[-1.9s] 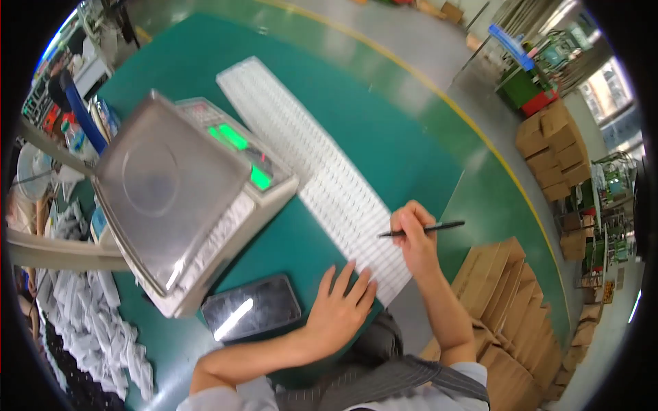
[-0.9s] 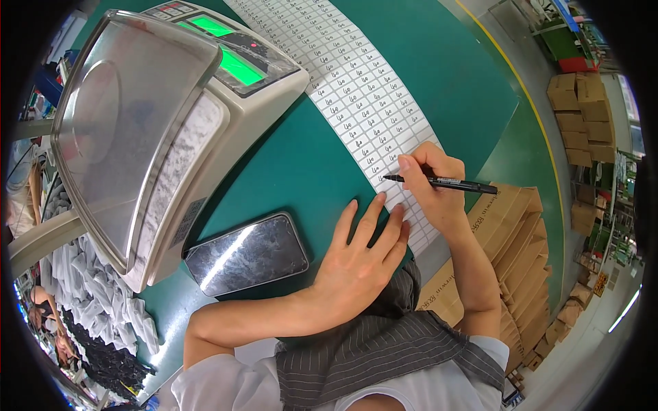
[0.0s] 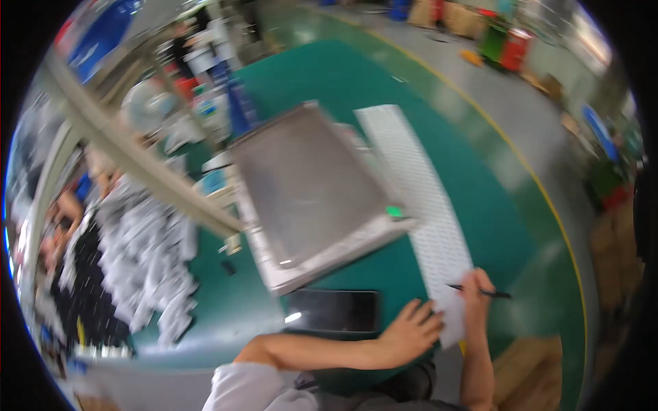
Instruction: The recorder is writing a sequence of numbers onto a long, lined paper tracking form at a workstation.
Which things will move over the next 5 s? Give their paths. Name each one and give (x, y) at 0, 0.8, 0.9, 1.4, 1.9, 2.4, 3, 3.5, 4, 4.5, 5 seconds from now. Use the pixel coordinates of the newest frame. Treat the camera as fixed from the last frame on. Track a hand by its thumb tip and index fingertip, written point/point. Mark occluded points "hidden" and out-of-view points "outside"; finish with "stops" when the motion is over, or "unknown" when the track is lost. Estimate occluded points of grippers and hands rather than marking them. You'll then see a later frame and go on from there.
black marker pen: (479, 292) (477, 289) (477, 289) (476, 289) (479, 288) (480, 294) (512, 302) (508, 299) (482, 297) stops
left hand: (428, 342)/(442, 323) (422, 342)/(440, 324) (422, 342)/(440, 324) (422, 342)/(440, 324) (423, 341)/(441, 323) (421, 345)/(439, 326) (415, 343)/(434, 325) (424, 343)/(441, 324) stops
right hand: (468, 272)/(465, 284) (464, 269)/(459, 277) (464, 269)/(459, 277) (466, 270)/(460, 277) (468, 268)/(462, 276) (467, 272)/(461, 280) (504, 276)/(497, 281) (488, 275)/(490, 273) (464, 274)/(462, 285) stops

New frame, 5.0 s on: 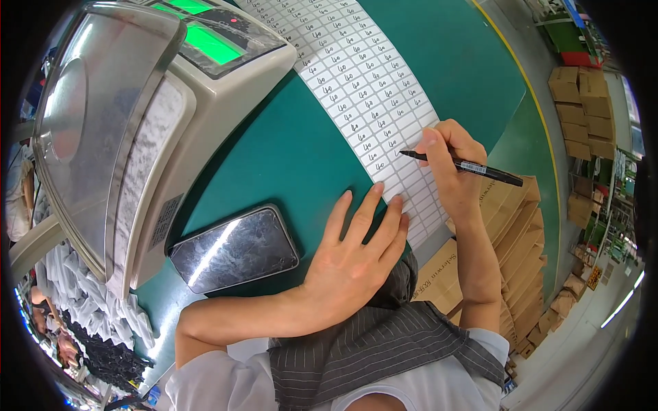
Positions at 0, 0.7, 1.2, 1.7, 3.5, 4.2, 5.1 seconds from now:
black marker pen: (461, 166) (465, 162) (452, 188) (445, 187) (461, 173) (489, 189) (452, 194)
right hand: (422, 128)/(427, 146) (432, 124)/(429, 141) (411, 151)/(416, 168) (402, 152)/(411, 167) (426, 136)/(428, 154) (461, 145)/(451, 164) (413, 157)/(419, 174)

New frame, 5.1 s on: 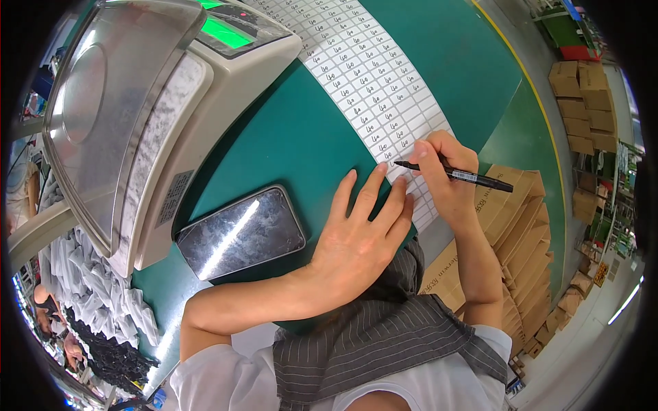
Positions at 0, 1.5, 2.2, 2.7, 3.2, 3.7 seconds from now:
black marker pen: (453, 175) (464, 164) (490, 168) (455, 186) stops
right hand: (414, 140)/(420, 157) (432, 128)/(434, 147) (462, 130)/(453, 144) (414, 153)/(423, 167) (417, 150)/(424, 166) (419, 149)/(425, 165)

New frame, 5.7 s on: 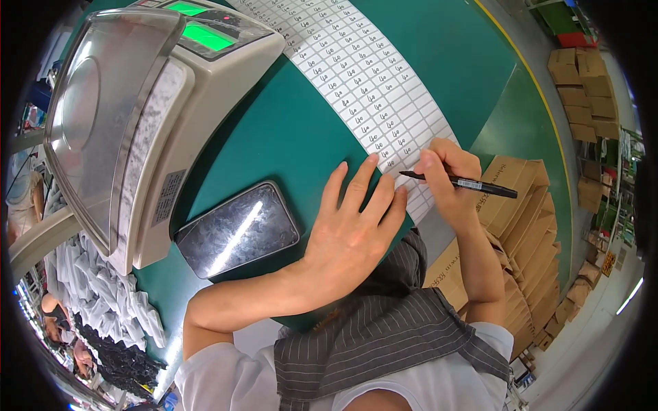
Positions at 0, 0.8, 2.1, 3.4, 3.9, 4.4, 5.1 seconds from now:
black marker pen: (458, 183) (456, 181) (467, 172) (464, 139) (465, 124) (450, 169) (440, 165)
long white gridded paper form: (325, 42) (325, 42) (325, 42) (319, 34) (314, 25) (308, 29) (308, 29)
right hand: (420, 150)/(424, 166) (412, 152)/(423, 167) (431, 138)/(434, 156) (448, 100)/(433, 121) (448, 82)/(432, 104) (414, 128)/(415, 146) (396, 135)/(408, 150)

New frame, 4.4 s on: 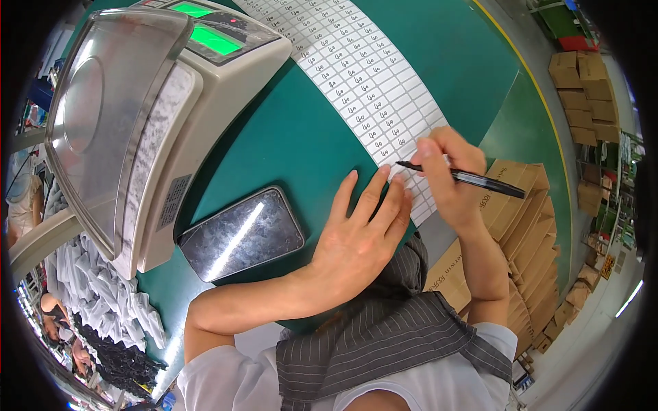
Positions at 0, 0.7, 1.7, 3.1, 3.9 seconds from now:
black marker pen: (460, 177) (449, 172) (458, 165) (465, 161) (455, 179)
right hand: (426, 135)/(426, 153) (407, 141)/(417, 156) (417, 133)/(422, 150) (430, 125)/(431, 144) (415, 147)/(421, 163)

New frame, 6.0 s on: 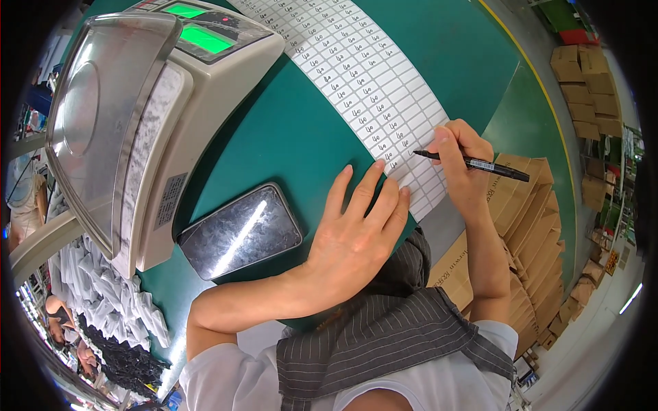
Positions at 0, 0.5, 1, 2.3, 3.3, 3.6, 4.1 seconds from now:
black marker pen: (471, 163) (470, 162) (464, 187) (459, 184) (471, 174) (471, 175) (479, 172)
right hand: (435, 127)/(437, 144) (436, 124)/(436, 144) (429, 152)/(429, 169) (419, 152)/(428, 167) (435, 141)/(437, 155) (436, 141)/(437, 156) (450, 137)/(444, 152)

